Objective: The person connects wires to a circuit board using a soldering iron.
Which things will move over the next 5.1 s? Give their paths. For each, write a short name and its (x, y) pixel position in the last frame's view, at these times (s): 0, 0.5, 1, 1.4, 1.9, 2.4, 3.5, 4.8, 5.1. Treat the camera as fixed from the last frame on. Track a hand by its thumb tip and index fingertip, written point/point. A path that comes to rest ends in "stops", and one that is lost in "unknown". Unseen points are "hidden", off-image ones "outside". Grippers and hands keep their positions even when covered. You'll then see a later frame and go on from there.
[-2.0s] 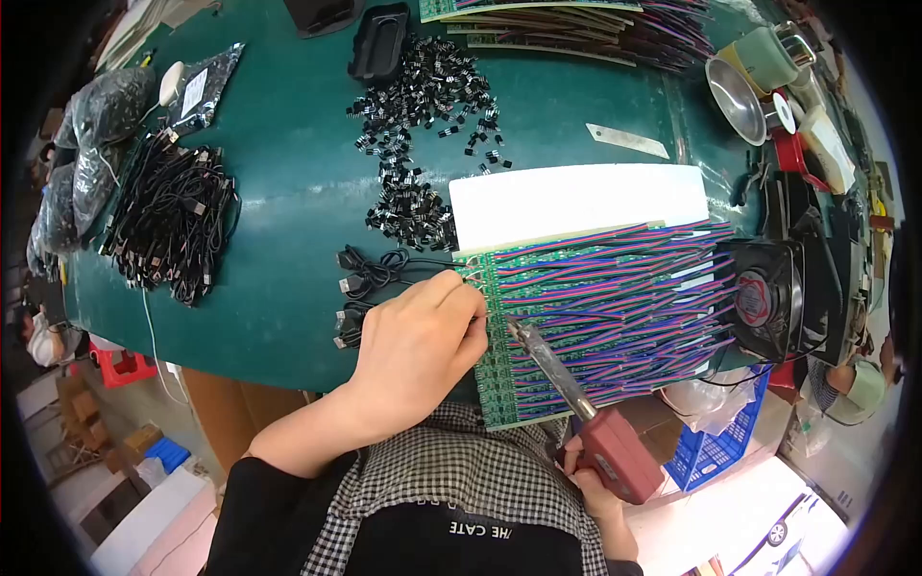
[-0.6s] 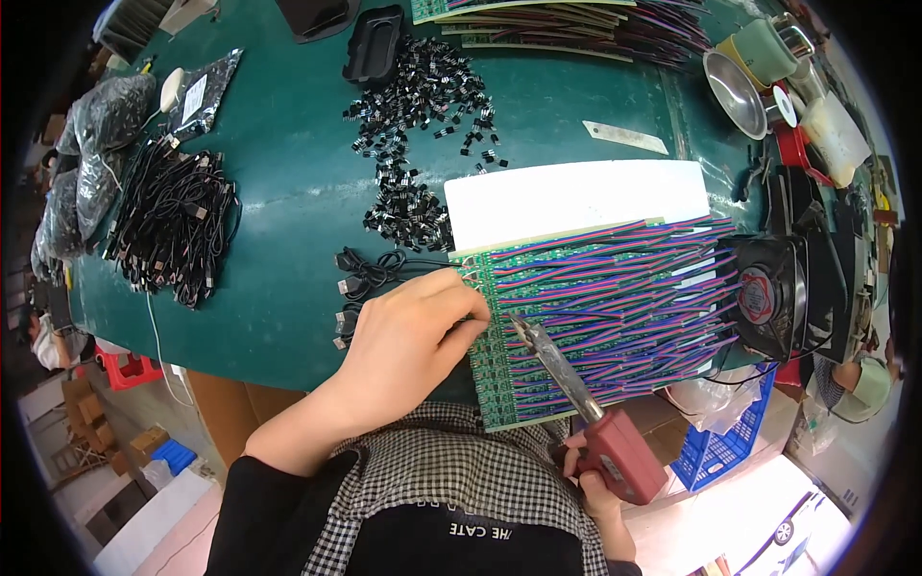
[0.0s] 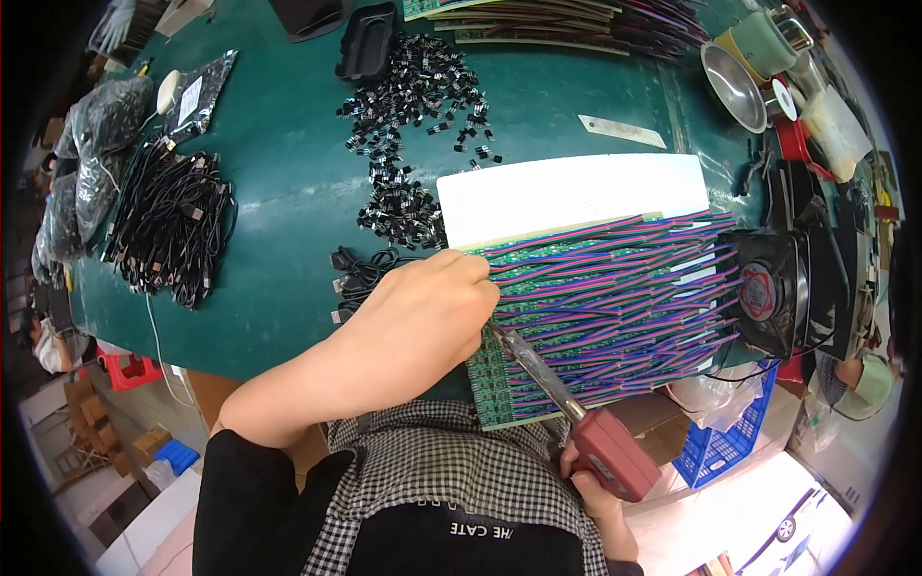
red soldering gun: (595, 431) (603, 436) (634, 431) (634, 425) (638, 430) (625, 435) (590, 433) stops
black USB cable: (346, 314) (346, 313) (348, 334) (360, 330) (360, 330) (360, 330) (360, 330) hidden hidden
black USB cable: hidden hidden hidden hidden (209, 206) (351, 313) (358, 315) (352, 317) (350, 317)
left hand: (470, 320)/(467, 312) (475, 319)/(468, 313) (456, 351)/(463, 330) (246, 209)/(232, 205) (245, 220)/(243, 212) (448, 359)/(463, 342) (458, 346)/(470, 327) stops
right hand: (554, 476)/(571, 430) (551, 479)/(574, 433) (594, 481)/(604, 427) (601, 476)/(608, 427) (600, 485)/(608, 434) (592, 489)/(595, 433) (551, 475)/(568, 439) stops

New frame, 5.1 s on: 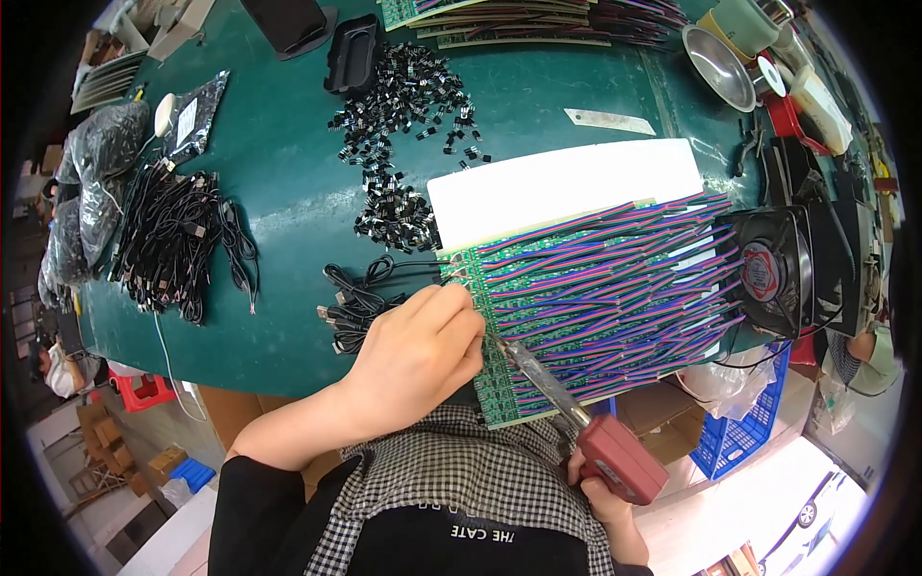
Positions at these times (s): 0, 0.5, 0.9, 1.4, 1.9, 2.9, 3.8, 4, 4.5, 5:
red soldering gun: (601, 435) (596, 434) (609, 436) (603, 430) (652, 427) (645, 383) (626, 372) (630, 376) (633, 374) (621, 371)
black USB cable: (351, 324) (353, 325) (354, 325) (354, 325) (377, 325) (367, 322) stops
black USB cable: hidden hidden hidden hidden hidden (243, 276) (533, 434) (538, 437) (538, 437) (526, 441)
left hand: (463, 344)/(471, 331) (467, 340)/(464, 334) (469, 344)/(463, 336) (470, 344)/(464, 337) (482, 348)/(477, 338) (249, 272)/(251, 266) (534, 437)/(528, 443) (538, 441)/(527, 449) (532, 435)/(532, 441) (524, 444)/(516, 442)
right hand: (563, 479)/(581, 434) (558, 483)/(583, 426) (570, 485)/(588, 423) (565, 482)/(582, 426) (623, 474)/(627, 429) (630, 438)/(628, 404) (549, 439)/(579, 391) (552, 438)/(577, 400) (553, 438)/(593, 396) (539, 441)/(570, 401)

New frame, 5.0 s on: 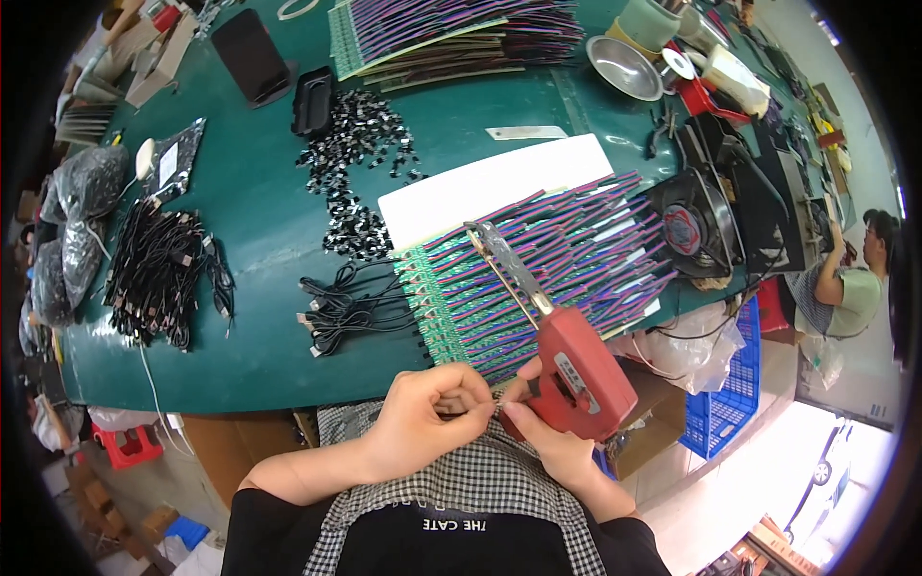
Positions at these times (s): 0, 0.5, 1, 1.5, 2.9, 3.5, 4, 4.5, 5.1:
red soldering gun: (563, 333) (585, 398) (570, 407) (576, 409) (572, 415) (609, 394) stops
black USB cable: (490, 408) (323, 336) (327, 336) (329, 336) (330, 336) (337, 344) stops
left hand: (488, 408)/(480, 408) (429, 334)/(426, 328) (431, 333)/(423, 332) (432, 334)/(423, 333) (436, 342)/(427, 339) (438, 345)/(435, 336) (229, 299)/(235, 281) (230, 339)/(233, 323) (285, 309)/(282, 302)
right hand: (502, 408)/(523, 367) (547, 450)/(561, 395) (539, 456)/(550, 406) (539, 453)/(550, 410) (544, 463)/(552, 419) (585, 447)/(575, 411) (579, 440)/(577, 399) (581, 444)/(582, 397) (594, 442)/(597, 395)

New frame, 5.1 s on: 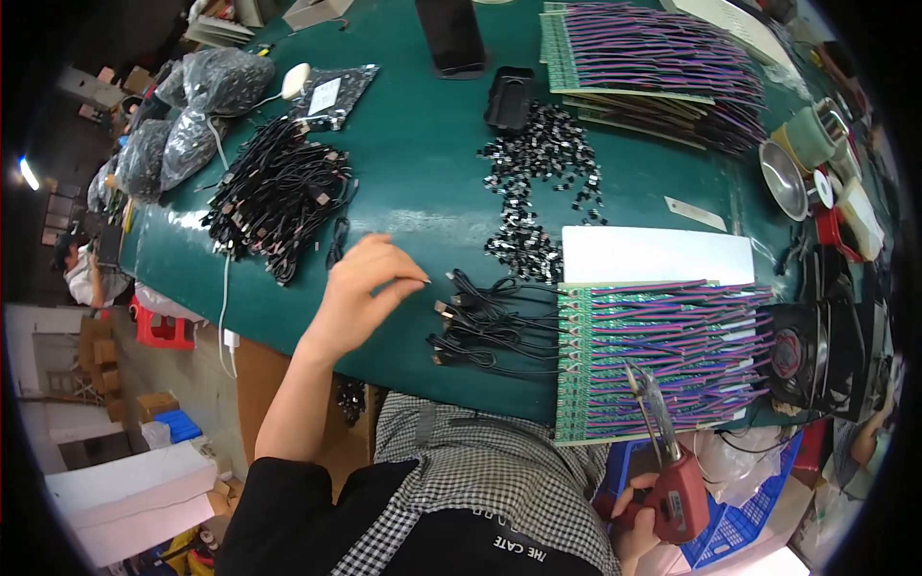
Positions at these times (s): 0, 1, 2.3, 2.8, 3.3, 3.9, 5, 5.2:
red soldering gun: (674, 472) (677, 429) (639, 484) (629, 483) (627, 482) (643, 484) stops
black USB cable: hidden (582, 465) (545, 383) (543, 383) (543, 384) (534, 421) stops
left hand: (420, 290)/(422, 282) (580, 468)/(573, 467) (558, 379)/(554, 376) (559, 378)/(554, 375) (557, 381)/(554, 376) (554, 379)/(558, 371) (558, 388)/(563, 380) (558, 388)/(563, 381)
right hand: (649, 513)/(662, 472) (603, 470)/(629, 445) (595, 518)/(617, 475) (586, 516)/(603, 485) (586, 515)/(604, 484) (605, 519)/(619, 477) (597, 523)/(609, 489) (593, 526)/(607, 494)

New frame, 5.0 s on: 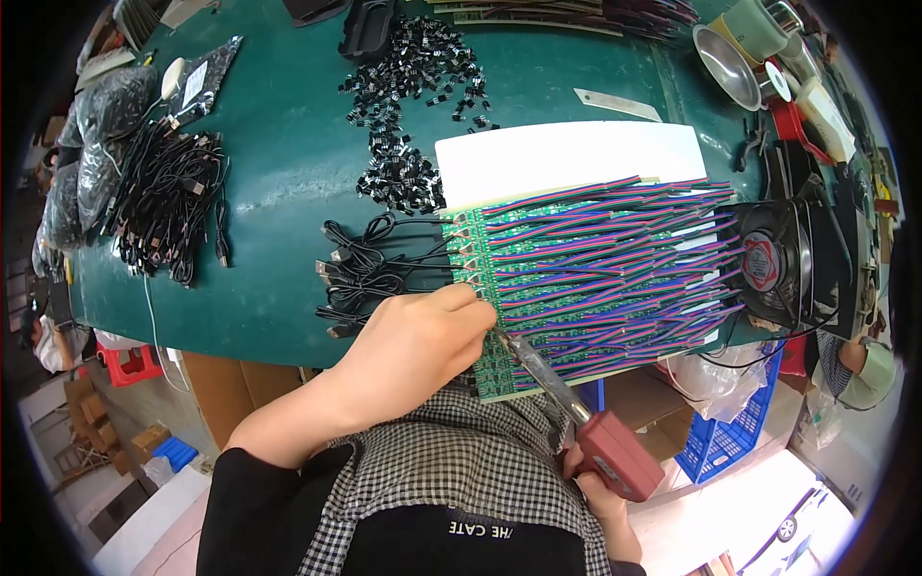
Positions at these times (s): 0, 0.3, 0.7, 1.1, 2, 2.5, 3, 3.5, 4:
red soldering gun: (601, 432) (605, 434) (645, 420) (642, 416) (612, 350) (616, 356) (590, 354) (633, 394) (600, 440)
black USB cable: (464, 380) (466, 378) (468, 362) (469, 347) hidden hidden hidden hidden hidden
black USB cable: hidden hidden hidden (213, 162) (376, 327) (386, 327) (384, 326) (353, 323) (349, 329)
left hand: (474, 337)/(477, 327) (475, 336)/(478, 328) (473, 333)/(470, 325) (233, 170)/(225, 172) (509, 411)/(516, 399) (519, 418)/(524, 407) (517, 413)/(514, 405) (477, 349)/(480, 337) (473, 338)/(475, 329)
right hand: (563, 478)/(572, 436) (560, 483)/(571, 442) (606, 463)/(603, 423) (605, 464)/(616, 414) (541, 424)/(568, 379) (534, 419)/(560, 382) (522, 413)/(578, 345) (572, 443)/(597, 398) (558, 482)/(572, 441)

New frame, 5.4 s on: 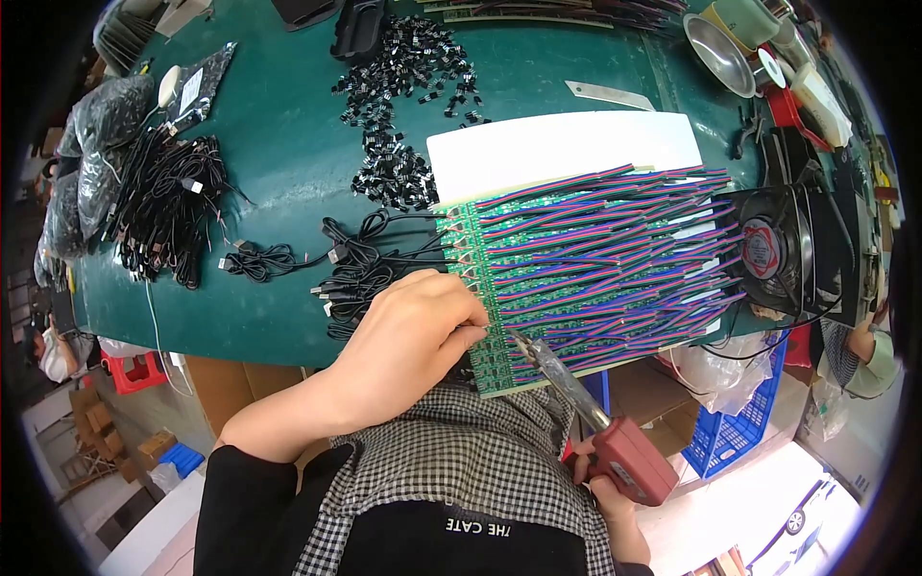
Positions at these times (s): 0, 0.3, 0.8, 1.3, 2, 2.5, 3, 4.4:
red soldering gun: (615, 438) (613, 436) (601, 437) (657, 426) (656, 421) (653, 420) (655, 392) (633, 356)
black USB cable: (343, 320) (344, 319) (344, 319) (362, 324) stops
black USB cable: (268, 259) (268, 259) (268, 259) (268, 259) (275, 266) (298, 275) (396, 417) (454, 470)
left hand: (472, 334)/(475, 321) (476, 336)/(476, 326) (476, 341)/(477, 329) (486, 342)/(484, 333) (296, 278)/(286, 253) (311, 287)/(297, 272) (429, 405)/(432, 395) (484, 441)/(484, 432)
right hand: (579, 482)/(585, 435) (586, 484)/(585, 435) (568, 484)/(584, 429) (628, 477)/(623, 432) (628, 467)/(634, 415) (631, 472)/(635, 421) (573, 458)/(609, 404) (548, 433)/(575, 387)

